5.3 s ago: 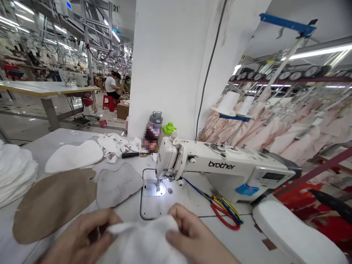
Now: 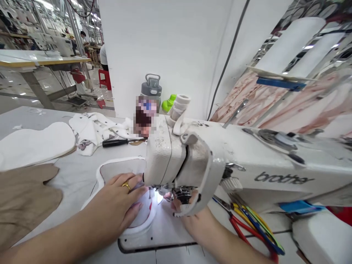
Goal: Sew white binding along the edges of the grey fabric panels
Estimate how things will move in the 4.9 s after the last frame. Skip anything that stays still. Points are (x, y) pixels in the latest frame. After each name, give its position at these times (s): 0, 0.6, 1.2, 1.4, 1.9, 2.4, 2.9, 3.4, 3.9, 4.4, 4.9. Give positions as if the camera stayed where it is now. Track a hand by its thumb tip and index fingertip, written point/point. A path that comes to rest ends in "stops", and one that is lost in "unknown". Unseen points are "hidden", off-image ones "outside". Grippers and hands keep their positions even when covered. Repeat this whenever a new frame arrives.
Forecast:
grey shaped panel: (124, 192) (125, 188) (117, 190) (114, 192) (111, 197) (111, 209) (114, 208) (114, 199) (115, 192) (110, 196) (103, 205)
white fabric piece: (124, 194) (125, 191) (116, 190) (113, 193) (110, 199) (110, 209) (113, 208) (114, 200) (114, 195) (110, 198) (103, 207)
left hand: (138, 201)/(148, 192) (129, 204)/(148, 210) (132, 201)/(147, 194) (133, 200)/(147, 191) (130, 207)/(140, 199) (130, 216)/(144, 202) (130, 217)/(147, 205) (132, 213)/(144, 224) (136, 201)/(149, 203) (134, 198)/(145, 193) (130, 201)/(144, 199)
right hand: (176, 194)/(172, 215) (157, 231)/(148, 211) (160, 212)/(151, 204) (157, 217)/(151, 206) (158, 215)/(152, 204) (158, 217)/(150, 210) (157, 221)/(152, 214) (156, 225)/(154, 220) (159, 214)/(151, 204) (159, 216)/(151, 209) (159, 214)/(151, 205)

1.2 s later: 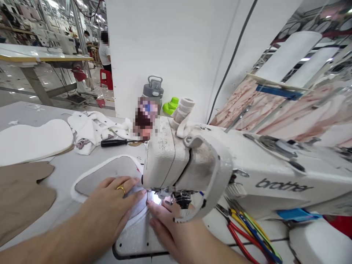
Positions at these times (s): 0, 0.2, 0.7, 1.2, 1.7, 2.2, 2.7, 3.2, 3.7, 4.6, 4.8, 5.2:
grey shaped panel: (114, 191) (111, 192) (107, 197) (107, 209) (110, 209) (111, 199) (111, 192) (106, 196) (99, 206) (111, 217) (111, 219) (121, 223)
white fabric piece: (113, 191) (110, 193) (106, 199) (106, 209) (109, 208) (111, 201) (110, 195) (106, 198) (99, 207) (111, 217) (111, 219) (121, 223)
left hand: (129, 202)/(144, 196) (130, 202)/(144, 192) (127, 208)/(137, 200) (126, 218)/(141, 204) (126, 219)/(144, 207) (128, 215)/(141, 226) (133, 202)/(146, 205) (131, 199)/(143, 195) (127, 202)/(141, 201) (134, 217)/(143, 199) (132, 217)/(142, 197) (116, 227)/(139, 212)
right hand: (157, 214)/(149, 206) (154, 220)/(148, 208) (155, 217)/(149, 206) (155, 220)/(147, 212) (154, 224)/(149, 217) (153, 228)/(151, 222) (156, 217)/(148, 206) (156, 218)/(149, 211) (156, 217)/(149, 207) (154, 222)/(150, 214) (154, 219)/(149, 214) (152, 223)/(152, 214)

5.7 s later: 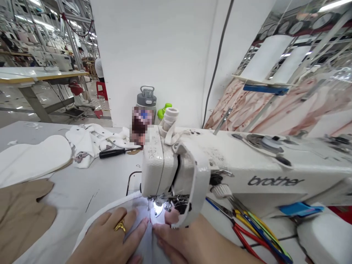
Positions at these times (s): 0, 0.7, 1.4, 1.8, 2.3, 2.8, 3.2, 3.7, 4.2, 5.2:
grey shaped panel: (124, 236) (126, 232) (124, 223) (125, 217) (125, 210) (124, 201) (123, 195) (121, 190) (117, 199) (106, 217)
white fabric piece: (124, 236) (126, 233) (124, 225) (125, 219) (125, 212) (124, 204) (123, 196) (121, 191) (117, 200) (106, 219)
left hand: (132, 244)/(142, 227) (135, 225)/(147, 207) outside/(143, 234) outside/(140, 235) (110, 246)/(138, 227) (114, 238)/(142, 221) (111, 220)/(141, 212) (113, 211)/(142, 204) (122, 219)/(142, 210) (125, 221)/(141, 213)
right hand: (160, 238)/(162, 239) (161, 223)/(156, 215) (166, 223)/(161, 221) (166, 224)/(160, 225) (163, 231)/(157, 222) (161, 235)/(153, 219) (158, 237)/(149, 213) (157, 231)/(148, 212) (156, 231)/(148, 218) (156, 230)/(151, 214)

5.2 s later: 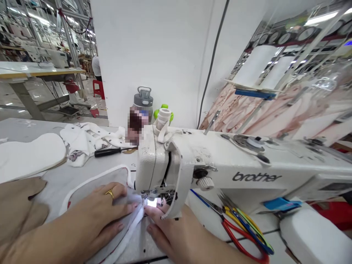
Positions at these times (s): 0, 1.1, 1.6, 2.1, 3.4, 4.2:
grey shaped panel: (100, 214) (100, 223) (104, 217) (105, 208) (99, 215) (103, 224)
white fabric piece: (100, 216) (100, 223) (103, 217) (104, 209) (99, 216) (103, 224)
right hand: (149, 225)/(145, 211) (151, 225)/(145, 215) (150, 229)/(146, 222) (150, 227)/(145, 220) (151, 224)/(145, 214) (151, 225)/(144, 214)

